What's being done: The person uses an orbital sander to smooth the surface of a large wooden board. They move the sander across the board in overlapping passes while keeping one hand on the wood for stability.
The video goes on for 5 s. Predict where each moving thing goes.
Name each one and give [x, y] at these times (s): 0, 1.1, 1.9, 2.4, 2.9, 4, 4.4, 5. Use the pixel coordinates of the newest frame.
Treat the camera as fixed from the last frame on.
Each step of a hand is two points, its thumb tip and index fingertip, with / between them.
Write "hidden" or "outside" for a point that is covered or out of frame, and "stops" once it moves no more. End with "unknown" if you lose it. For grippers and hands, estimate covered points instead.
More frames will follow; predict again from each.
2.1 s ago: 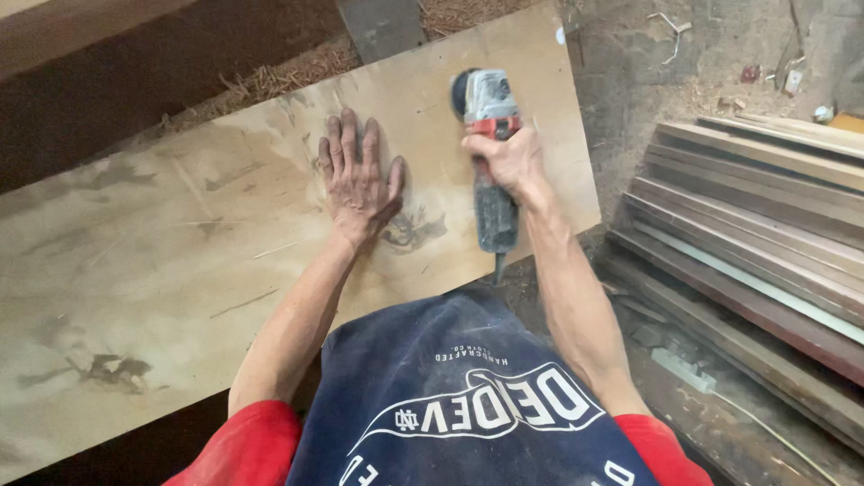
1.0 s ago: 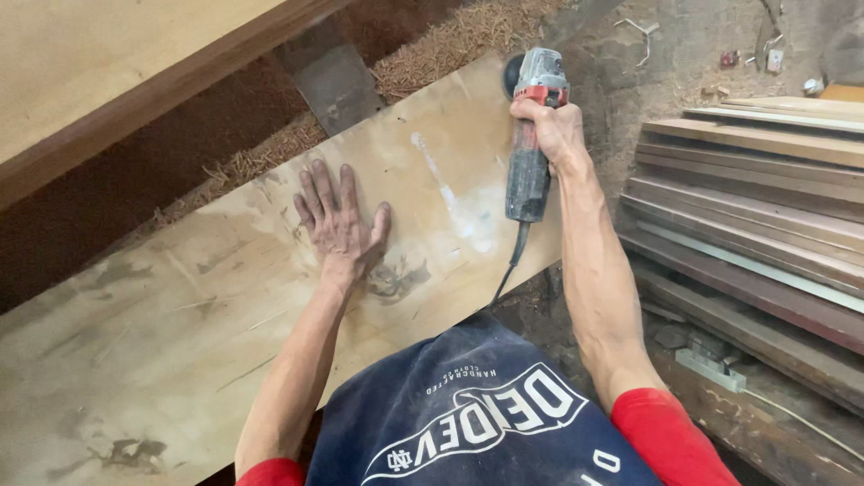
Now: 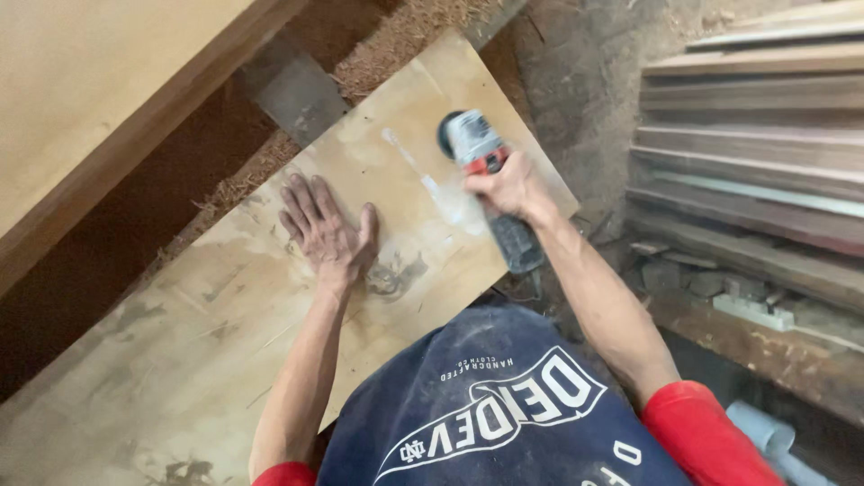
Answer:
gray and red corded sander: [491, 184] [526, 247] [474, 244] [529, 200] [476, 218] [345, 157] [320, 152] [371, 109]
left hand: [369, 213]/[313, 179] [368, 214]/[312, 182] [352, 216]/[304, 187] [369, 219]/[320, 192] [315, 215]/[276, 198] [294, 201]/[264, 191] [296, 195]/[259, 188] [312, 192]/[259, 185]
right hand: [469, 185]/[474, 175] [507, 250]/[523, 226] [457, 252]/[473, 219] [510, 210]/[521, 186] [457, 240]/[466, 205] [327, 176]/[331, 150] [295, 162]/[301, 138] [342, 110]/[353, 102]

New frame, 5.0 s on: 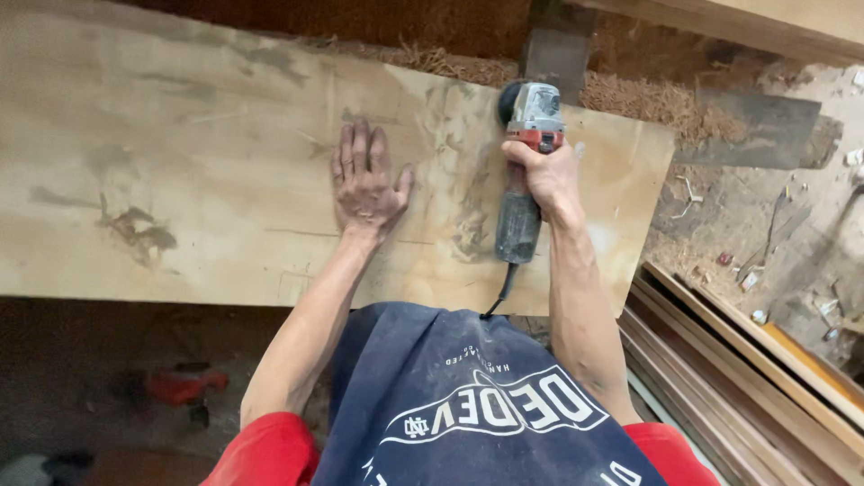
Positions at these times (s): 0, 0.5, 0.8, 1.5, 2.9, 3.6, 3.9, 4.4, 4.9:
gray and red corded sander: [528, 165] [534, 149] [638, 167] [605, 180] [589, 201] [609, 258] [578, 243] [613, 292] [601, 307]
left hand: [407, 171]/[376, 129] [426, 163]/[390, 108] [429, 161]/[392, 104] [429, 159]/[391, 103] [429, 164]/[397, 110] [435, 157]/[398, 107] [452, 171]/[423, 116] [467, 201]/[443, 148] [491, 241]/[478, 184]
right hand: [508, 145]/[517, 145] [513, 131]/[537, 122] [629, 140]/[628, 141] [595, 158]/[600, 153] [590, 173]/[590, 175] [602, 241]/[601, 241] [564, 231]/[573, 229] [606, 282]/[608, 274] [592, 296]/[601, 285]

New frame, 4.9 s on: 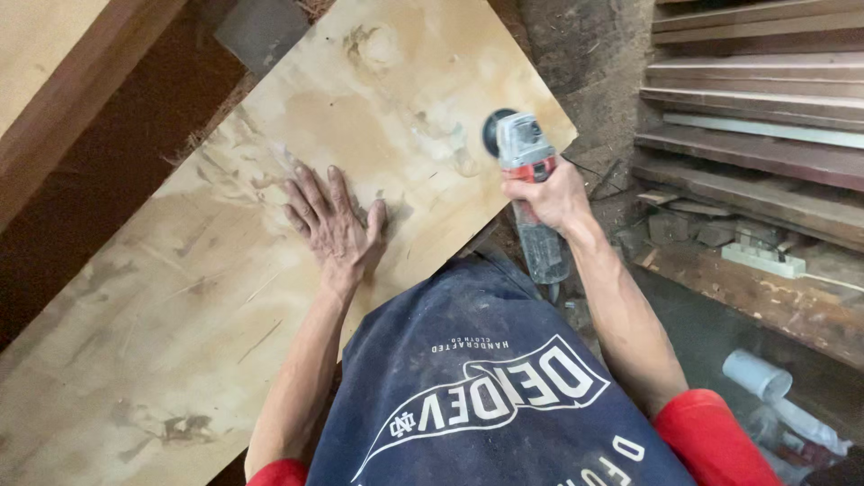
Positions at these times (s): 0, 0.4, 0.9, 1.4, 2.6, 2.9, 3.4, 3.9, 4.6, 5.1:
gray and red corded sander: [531, 189] [512, 212] [549, 195] [399, 175] [238, 153] [210, 161] [323, 117] [305, 145] [276, 163] [247, 145]
left hand: [382, 208]/[331, 169] [386, 202]/[338, 162] [382, 206]/[334, 168] [321, 209]/[261, 183] [238, 223]/[166, 210] stops
right hand: [507, 188]/[524, 165] [488, 220]/[511, 192] [527, 186]/[544, 167] [373, 182]/[380, 168] [208, 164]/[226, 139] [173, 170]/[197, 142] [292, 116]/[306, 109] [276, 154]/[287, 140] [243, 168]/[260, 153] [211, 156]/[229, 135]

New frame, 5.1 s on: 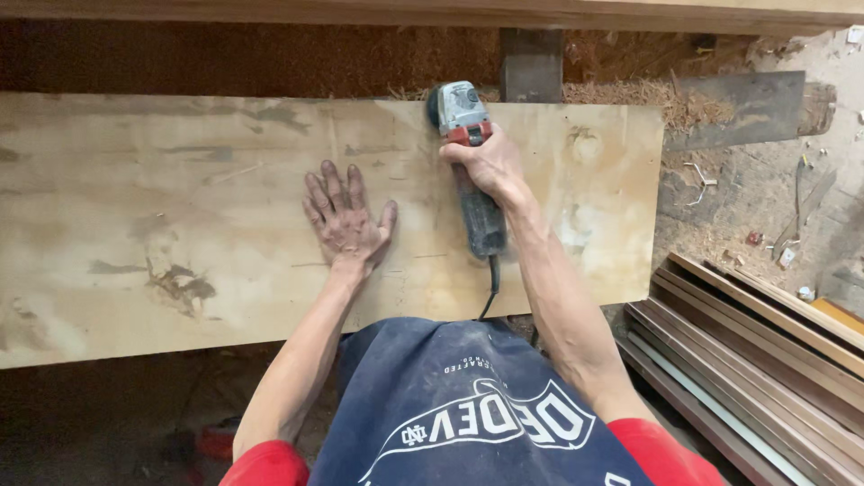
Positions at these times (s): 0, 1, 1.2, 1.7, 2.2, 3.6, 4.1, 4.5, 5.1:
gray and red corded sander: [471, 162] [520, 181] [575, 180] [558, 185] [496, 161] [580, 234] [513, 274] [568, 279] [471, 259]
left hand: [393, 207]/[350, 165] [464, 237]/[435, 192] [460, 242]/[434, 195] [460, 243]/[438, 194] [459, 243]/[436, 195] [461, 236]/[443, 191] [428, 255]/[407, 218] [363, 287]/[318, 264] [342, 274]/[298, 259]
right hand: [443, 155]/[457, 146] [501, 167]/[510, 167] [551, 158]/[554, 159] [546, 164]/[551, 165] [480, 145]/[496, 144] [565, 221]/[565, 219] [494, 273]/[508, 253] [545, 266]/[555, 244] [445, 257]/[461, 233]

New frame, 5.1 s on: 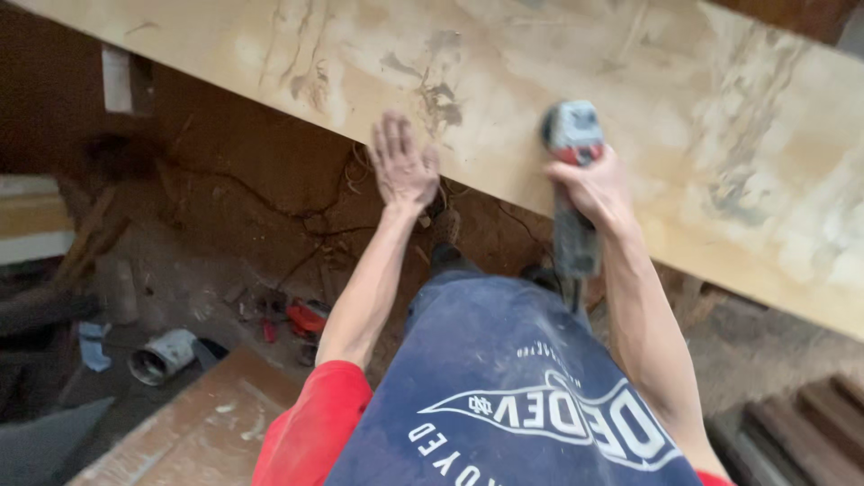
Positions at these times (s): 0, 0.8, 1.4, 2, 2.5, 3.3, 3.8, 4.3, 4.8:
gray and red corded sander: [575, 181] [685, 243] [631, 246] [781, 305] [600, 215] [442, 117] [448, 118] [482, 137] [465, 114]
left hand: [435, 142]/[400, 109] [477, 147]/[438, 106] [491, 155]/[465, 108] [499, 154]/[481, 118] [489, 150]/[462, 105] [366, 88]/[338, 65] [375, 88]/[347, 62] [381, 89]/[346, 60] [383, 90]/[349, 64]
right hand: [550, 167]/[577, 150] [671, 225]/[680, 214] [613, 248]/[637, 229] [776, 285]/[778, 281] [572, 212]/[598, 189] [421, 119]/[431, 101] [425, 120]/[441, 104] [462, 132]/[477, 118] [437, 111]/[461, 97]

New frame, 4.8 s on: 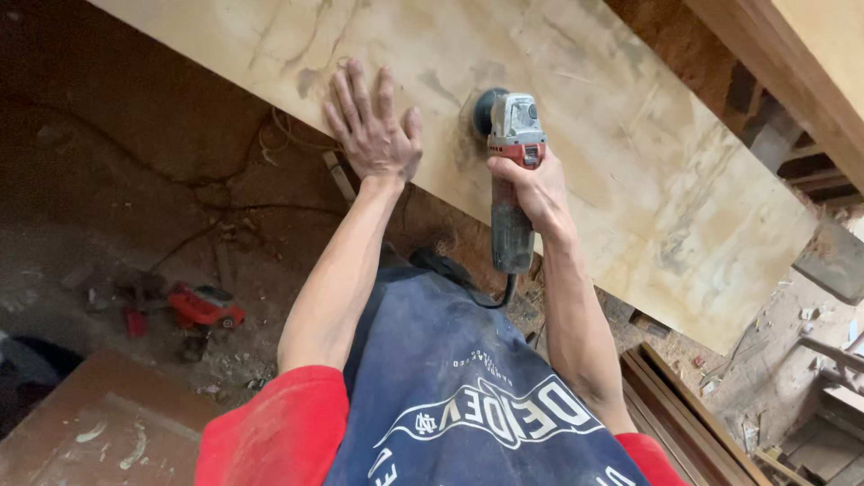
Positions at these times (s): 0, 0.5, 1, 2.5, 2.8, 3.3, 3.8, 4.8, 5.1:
gray and red corded sander: [513, 173] [533, 113] [598, 116] [534, 150] [517, 158] [506, 209] [573, 272] [516, 226] [503, 218]
left hand: [409, 108]/[378, 66] [416, 111]/[380, 63] [436, 118]/[405, 64] [414, 95]/[376, 54] [418, 89]/[379, 44] [403, 81]/[385, 49] [379, 96]/[355, 61] [425, 141]/[412, 90] [380, 112]/[356, 58]
right hand: [490, 164]/[507, 151] [514, 96]/[525, 89] [588, 94]/[594, 92] [513, 140]/[524, 126] [494, 149]/[502, 130] [483, 208]/[492, 190] [562, 264]/[578, 245] [498, 209]/[513, 196] [483, 204]/[495, 194]

